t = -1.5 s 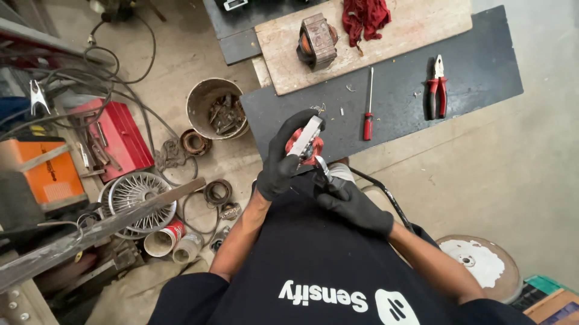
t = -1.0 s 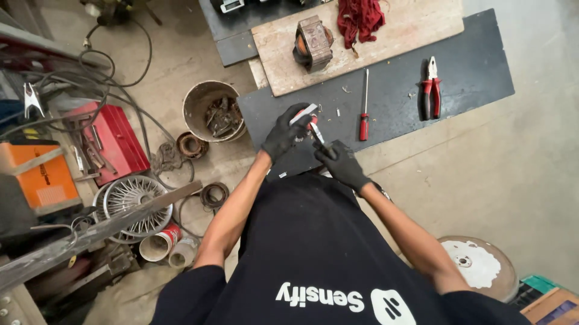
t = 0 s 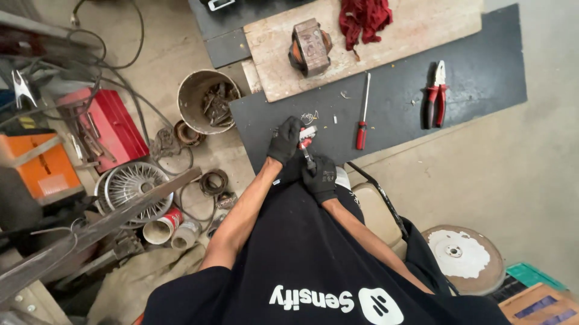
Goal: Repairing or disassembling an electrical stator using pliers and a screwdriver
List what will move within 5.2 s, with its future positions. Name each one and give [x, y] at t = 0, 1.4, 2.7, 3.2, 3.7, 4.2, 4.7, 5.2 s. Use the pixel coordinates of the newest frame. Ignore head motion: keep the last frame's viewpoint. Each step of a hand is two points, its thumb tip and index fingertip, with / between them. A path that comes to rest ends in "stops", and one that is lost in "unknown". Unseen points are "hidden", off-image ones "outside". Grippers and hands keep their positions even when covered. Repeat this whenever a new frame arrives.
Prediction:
square metal stator with red copper windings: [306, 135] [282, 125] [280, 130] [278, 133] [279, 129] [275, 123] [280, 130] [276, 134]
black-handled cutting pliers: [309, 162] [298, 153] [299, 166] [296, 161] [297, 152] [295, 152] [295, 158] [293, 164]
left hand: [301, 121]/[304, 127] [270, 117]/[273, 120] [275, 132]/[276, 123] [278, 138]/[280, 129] [273, 129]/[276, 123] [262, 117]/[267, 124] [265, 129]/[266, 130] [257, 130]/[266, 139]
right hand: [302, 166]/[312, 166] [292, 163]/[300, 157] [293, 174]/[298, 181] [287, 167]/[297, 168] [291, 162]/[298, 149] [291, 160]/[297, 149] [290, 161]/[296, 151] [280, 173]/[298, 161]

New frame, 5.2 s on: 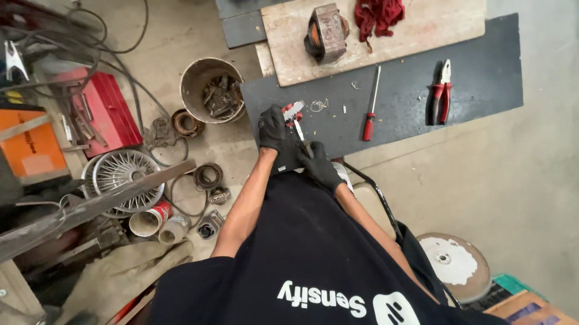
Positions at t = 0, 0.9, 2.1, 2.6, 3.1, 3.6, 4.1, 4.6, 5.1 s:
square metal stator with red copper windings: [292, 111] [293, 110] [292, 110] [293, 111] [292, 111] [287, 109] [288, 132] [298, 156] [295, 165]
black-handled cutting pliers: [305, 145] [308, 146] [305, 147] [306, 149] [319, 153] [328, 133] stops
red-handled screwdriver: [373, 104] [373, 104] [373, 104] [373, 104] [373, 104] [373, 104] [379, 101] [357, 150] [349, 164]
left hand: [274, 105]/[280, 117] [280, 105]/[286, 114] [278, 104]/[285, 112] [270, 106]/[283, 114] [280, 101]/[284, 106] [286, 120]/[282, 111] [276, 122]/[281, 130] [288, 143]/[290, 154] [283, 156]/[272, 156]
right hand: [293, 152]/[308, 143] [295, 156]/[301, 146] [289, 154]/[300, 141] [291, 153]/[302, 153] [309, 156]/[324, 150] [333, 129]/[343, 126] [376, 121]/[380, 113] [385, 155]/[369, 143] [380, 165]/[360, 156]

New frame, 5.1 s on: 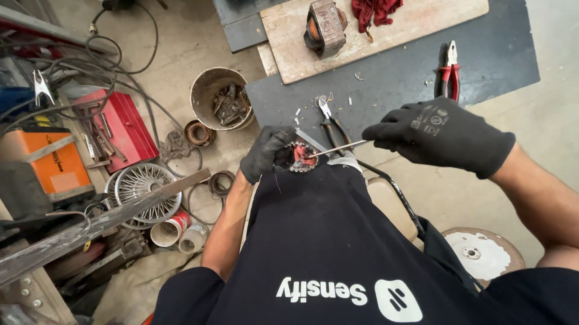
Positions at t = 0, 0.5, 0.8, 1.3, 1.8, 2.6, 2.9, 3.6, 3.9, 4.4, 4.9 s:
square metal stator with red copper windings: [303, 152] [304, 131] [302, 117] [291, 111] [289, 111] [291, 117] [295, 119] [298, 109] [311, 110] [310, 99] [301, 97]
red-handled screwdriver: [356, 144] [340, 146] [319, 136] [298, 134] [319, 135] [324, 144] [323, 146] [327, 136] [323, 120] [334, 100] [327, 97]
left hand: [290, 144]/[280, 145] [299, 121]/[299, 128] [288, 101]/[294, 114] [273, 97]/[285, 111] [271, 93]/[285, 109] [269, 103]/[285, 119] [272, 100]/[288, 114] [262, 93]/[285, 119] [287, 105]/[301, 119] [295, 103]/[298, 109] [293, 99]/[295, 105]
right hand: [388, 140]/[366, 134] [349, 161]/[342, 142] [316, 140]/[318, 135] [290, 137]/[296, 137] [315, 144]/[317, 144] [318, 148]/[316, 146] [312, 146]/[311, 143] [319, 149]/[317, 140] [319, 137]/[313, 132] [335, 106]/[339, 126] [325, 108]/[320, 115]

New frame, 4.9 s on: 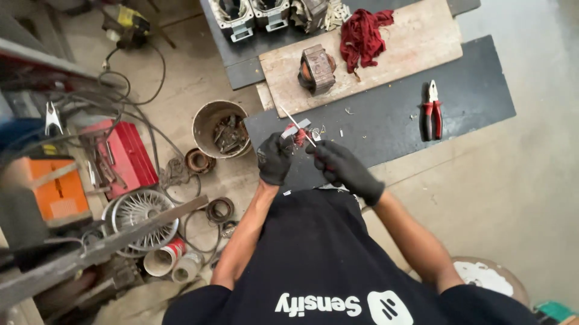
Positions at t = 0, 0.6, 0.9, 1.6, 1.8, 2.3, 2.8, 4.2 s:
square metal stator with red copper windings: [296, 131] [285, 136] [273, 132] [272, 134] [274, 132] [286, 136] [285, 136] [297, 125]
black-handled cutting pliers: [321, 147] [321, 147] [321, 147] [327, 159] [338, 149] [313, 175] [311, 168] [311, 146]
red-handled screwdriver: [310, 141] [306, 151] [361, 137] [365, 131] stops
left hand: [288, 133]/[290, 138] [276, 134]/[280, 138] [247, 127]/[262, 125] [260, 121]/[279, 140] [267, 132]/[276, 145] [281, 144]/[276, 148] [292, 137]/[284, 145] [281, 128]/[287, 121]
right hand: [316, 144]/[312, 149] [313, 149]/[315, 157] [359, 151]/[368, 138] [325, 169]/[332, 158] [332, 166]/[332, 158] [322, 212]/[312, 193] [324, 204]/[315, 189] [305, 159]/[312, 155]

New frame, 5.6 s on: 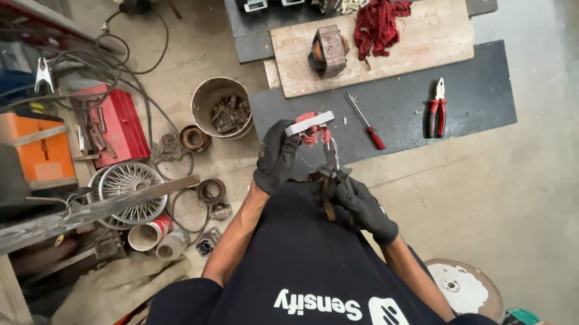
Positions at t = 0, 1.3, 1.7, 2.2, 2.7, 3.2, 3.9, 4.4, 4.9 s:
square metal stator with red copper windings: [309, 125] [312, 133] [302, 116] [292, 122] [292, 121] [290, 112] [289, 120] [289, 113] [305, 122]
black-handled cutting pliers: [332, 172] [336, 179] [311, 137] [296, 94] [296, 91] [304, 147] [334, 129] stops
red-handled screwdriver: [365, 122] [365, 122] [365, 122] [365, 122] [365, 122] [365, 122] [364, 120] [354, 147] [337, 160]
left hand: [295, 130]/[293, 118] [300, 145]/[297, 128] [294, 122]/[291, 112] [284, 123]/[281, 112] [285, 129]/[281, 116] [288, 117]/[287, 107] [271, 119]/[276, 113] [270, 121]/[277, 124] [291, 138]/[295, 121]
right hand: [329, 180]/[319, 184] [328, 176]/[337, 164] [306, 148]/[312, 146] [299, 147]/[306, 141] [297, 153]/[305, 145] [302, 174]/[311, 168] [344, 133]/[357, 123] [360, 154]/[358, 142] [342, 177]/[342, 156]

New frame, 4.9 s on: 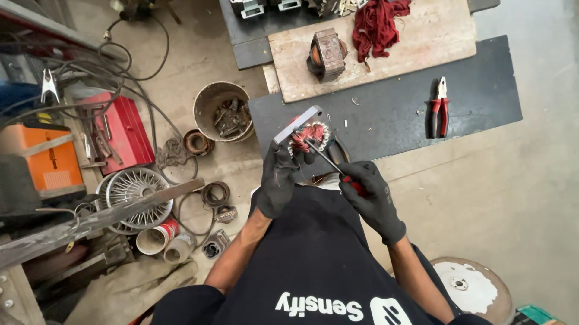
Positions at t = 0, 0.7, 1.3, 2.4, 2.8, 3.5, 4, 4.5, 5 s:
square metal stator with red copper windings: [303, 132] [314, 137] [307, 155] [294, 138] [293, 137] [296, 134] [297, 145] [278, 133] [290, 139]
black-handled cutting pliers: [336, 151] [336, 151] [336, 151] [336, 151] [336, 151] [336, 151] [336, 151] [336, 151] [338, 138]
red-handled screwdriver: [337, 168] [341, 160] [400, 98] [373, 121] stops
left hand: [289, 148]/[294, 131] [318, 160]/[305, 138] [295, 165]/[296, 168] [294, 147]/[292, 152] [290, 142]/[290, 141] [289, 133]/[294, 141] [290, 145]/[293, 148] [267, 140]/[273, 147] [267, 137]/[277, 139]
right hand: [341, 185]/[341, 165] [362, 179]/[353, 164] [413, 126]/[406, 111] [299, 136]/[301, 130] [314, 139]/[310, 133] [309, 125]/[309, 122] [309, 155]/[310, 144] [337, 146]/[351, 122] [333, 148]/[339, 144]

